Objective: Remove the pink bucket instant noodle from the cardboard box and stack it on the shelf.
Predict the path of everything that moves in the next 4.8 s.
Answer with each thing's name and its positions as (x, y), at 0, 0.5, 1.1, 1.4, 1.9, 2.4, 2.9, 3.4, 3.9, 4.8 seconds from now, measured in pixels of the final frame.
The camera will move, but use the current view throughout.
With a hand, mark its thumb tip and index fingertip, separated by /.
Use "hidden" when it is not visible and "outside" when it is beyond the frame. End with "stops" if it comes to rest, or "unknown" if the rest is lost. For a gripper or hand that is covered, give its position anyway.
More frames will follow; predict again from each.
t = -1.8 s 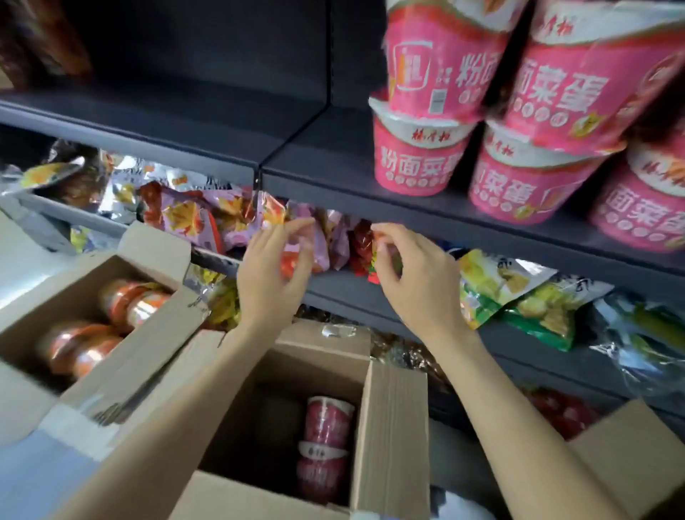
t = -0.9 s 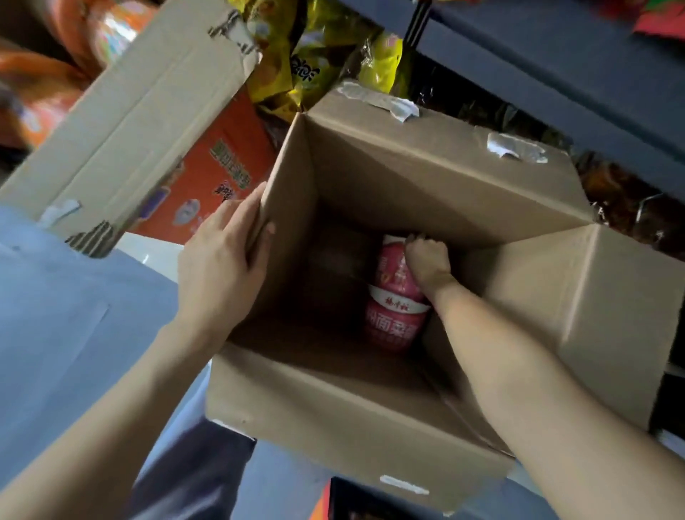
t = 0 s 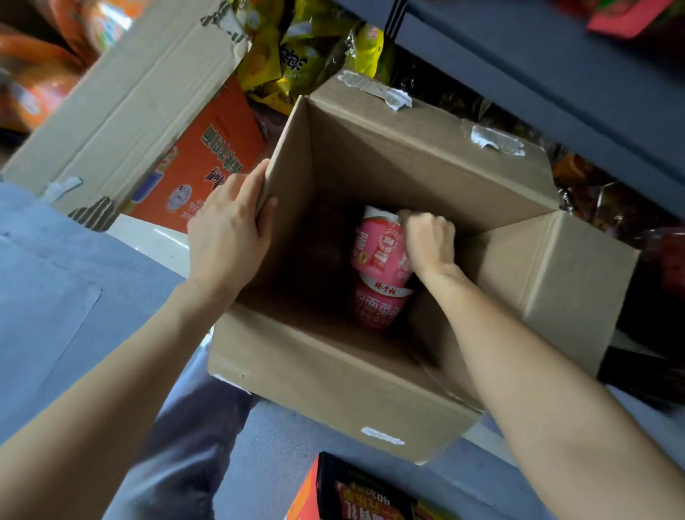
pink noodle bucket: (382, 248) (483, 234) hidden hidden hidden hidden hidden hidden hidden hidden
pink noodle bucket: (380, 302) (380, 302) (380, 302) (380, 302) (380, 302) (380, 302) (376, 298) (366, 285) hidden hidden
left hand: (270, 195)/(263, 160) (511, 367)/(352, 113) unknown

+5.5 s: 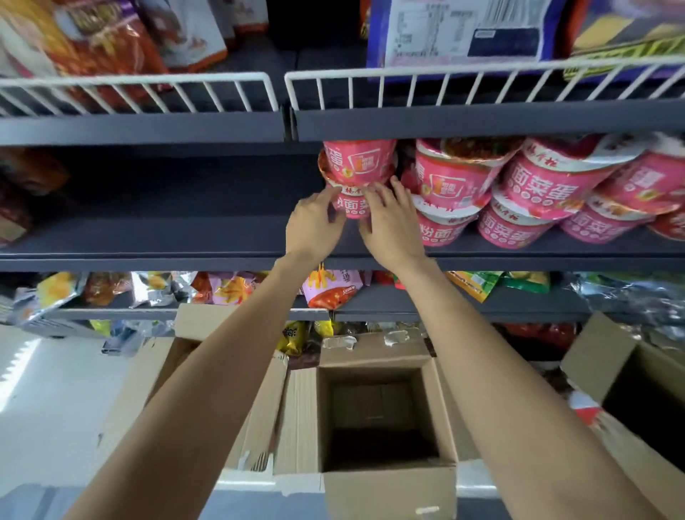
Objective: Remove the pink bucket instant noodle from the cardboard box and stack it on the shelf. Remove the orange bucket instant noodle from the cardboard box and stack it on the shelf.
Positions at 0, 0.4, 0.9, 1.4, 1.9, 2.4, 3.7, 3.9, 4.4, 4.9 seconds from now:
orange noodle bucket: (178, 423) (178, 423) (178, 423) (178, 423) (184, 423) (152, 400) (148, 393) (131, 378) (151, 336) (108, 252)
orange noodle bucket: (210, 425) (210, 425) (210, 425) (210, 425) (212, 425) (177, 386) (189, 367) (156, 360) (121, 337) (26, 262)
left hand: (339, 208)/(339, 189) (240, 371)/(243, 360) outside/(19, 511) (66, 435)/(83, 413) (172, 452)/(199, 394) (150, 428)/(161, 368) (142, 419)/(148, 360) (126, 400)/(122, 348) (132, 375)/(101, 331) (75, 311)/(5, 265)
right hand: (365, 221)/(367, 187) (316, 351)/(318, 335) (170, 513)/(171, 495) (160, 446)/(172, 425) (202, 451)/(215, 397) (187, 403)/(171, 368) (182, 368)/(229, 372) (135, 362)/(203, 352) (104, 352)/(181, 314) (11, 274)/(86, 235)

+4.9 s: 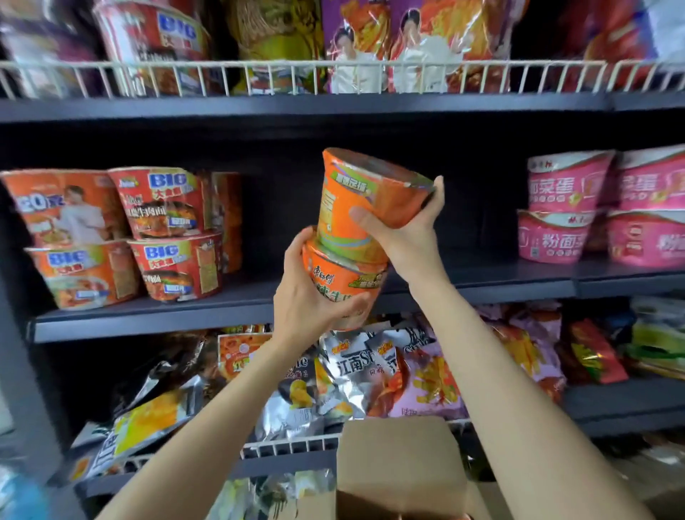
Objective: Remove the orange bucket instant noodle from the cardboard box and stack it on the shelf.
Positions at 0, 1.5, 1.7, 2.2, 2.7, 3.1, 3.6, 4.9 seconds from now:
orange noodle bucket: (342, 281) (300, 244) stops
orange noodle bucket: (369, 204) (293, 194) stops
orange noodle bucket: outside outside outside outside outside (395, 506) (368, 360) (359, 247)
orange noodle bucket: outside outside outside outside outside (445, 476) (380, 292) (366, 191)
left hand: (371, 294)/(314, 228) (279, 284)/(279, 276) (344, 386)/(349, 374) outside/(392, 500) outside/(402, 502) outside/(389, 429) (401, 369)/(335, 309) (323, 281)/(314, 275)
right hand: (358, 210)/(439, 178) (334, 304)/(325, 294) (384, 413)/(375, 404) outside/(417, 502) outside/(423, 508) (479, 492)/(428, 441) (417, 327)/(403, 267) (355, 249)/(363, 205)

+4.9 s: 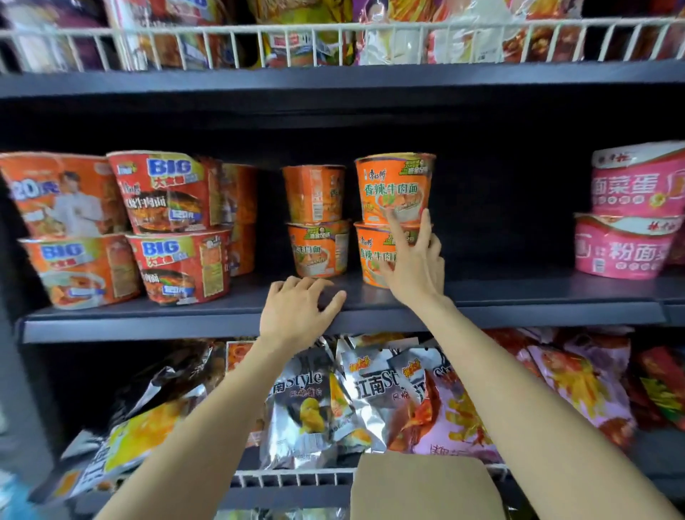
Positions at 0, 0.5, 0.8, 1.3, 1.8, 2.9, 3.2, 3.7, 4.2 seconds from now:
orange noodle bucket: (395, 189) (384, 210) stops
left hand: (341, 293)/(331, 285) (331, 290)/(326, 290) (326, 293)/(325, 291) outside outside outside outside outside/(290, 497) outside/(294, 481)
right hand: (379, 257)/(391, 205) (376, 252)/(380, 219) (442, 335)/(429, 317) outside outside outside outside outside (499, 504)/(434, 440)

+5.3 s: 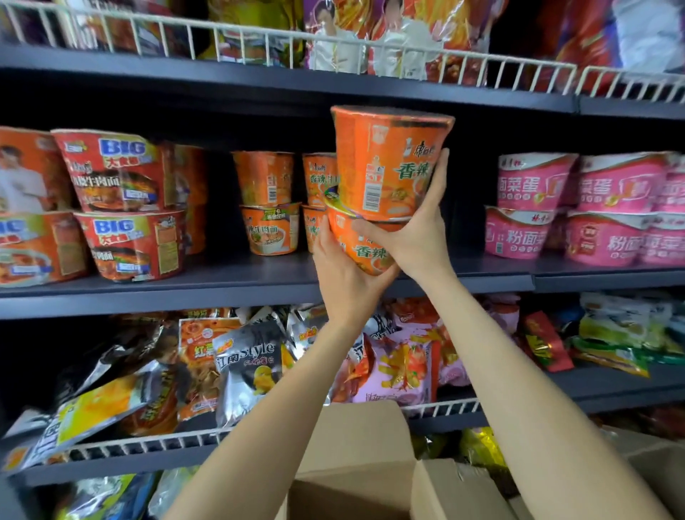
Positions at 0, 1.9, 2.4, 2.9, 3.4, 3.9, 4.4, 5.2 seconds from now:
orange noodle bucket: (364, 238) hidden hidden hidden (403, 227) stops
orange noodle bucket: (390, 163) hidden hidden hidden (398, 182) stops
orange noodle bucket: outside outside outside (346, 486) (309, 248) (306, 238) stops
left hand: (403, 257)/(324, 216) outside/(284, 478) outside/(284, 476) (343, 519)/(331, 423) (341, 266)/(258, 224) (282, 286)/(278, 265) outside/(281, 495) outside/(311, 457)
right hand: (351, 219)/(441, 153) outside outside (393, 473)/(335, 462) (342, 265)/(336, 227) (335, 291)/(326, 275) outside (384, 510)/(334, 485)

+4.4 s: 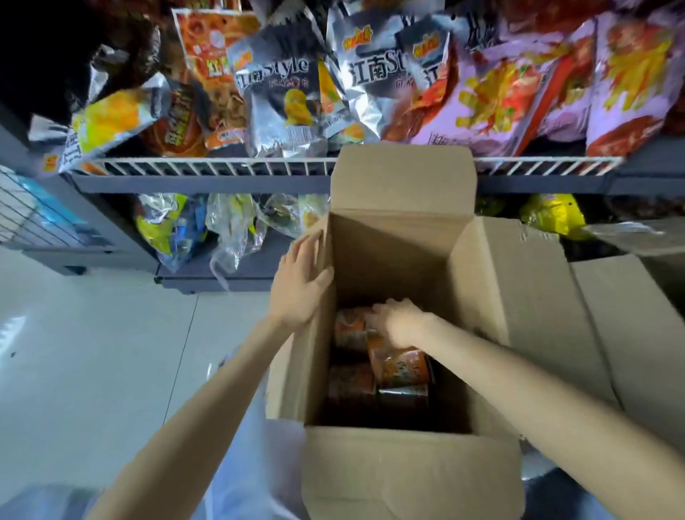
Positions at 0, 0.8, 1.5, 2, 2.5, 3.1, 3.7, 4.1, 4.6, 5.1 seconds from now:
orange noodle bucket: (398, 359) (396, 267) hidden hidden hidden hidden outside hidden hidden hidden
orange noodle bucket: (351, 328) (351, 328) (351, 328) (351, 328) (351, 328) (351, 328) (351, 328) (351, 328) (358, 324) (360, 309)
left hand: (335, 269)/(319, 232) (375, 269)/(351, 199) outside unknown
right hand: (376, 338)/(363, 310) (429, 257)/(376, 228) unknown

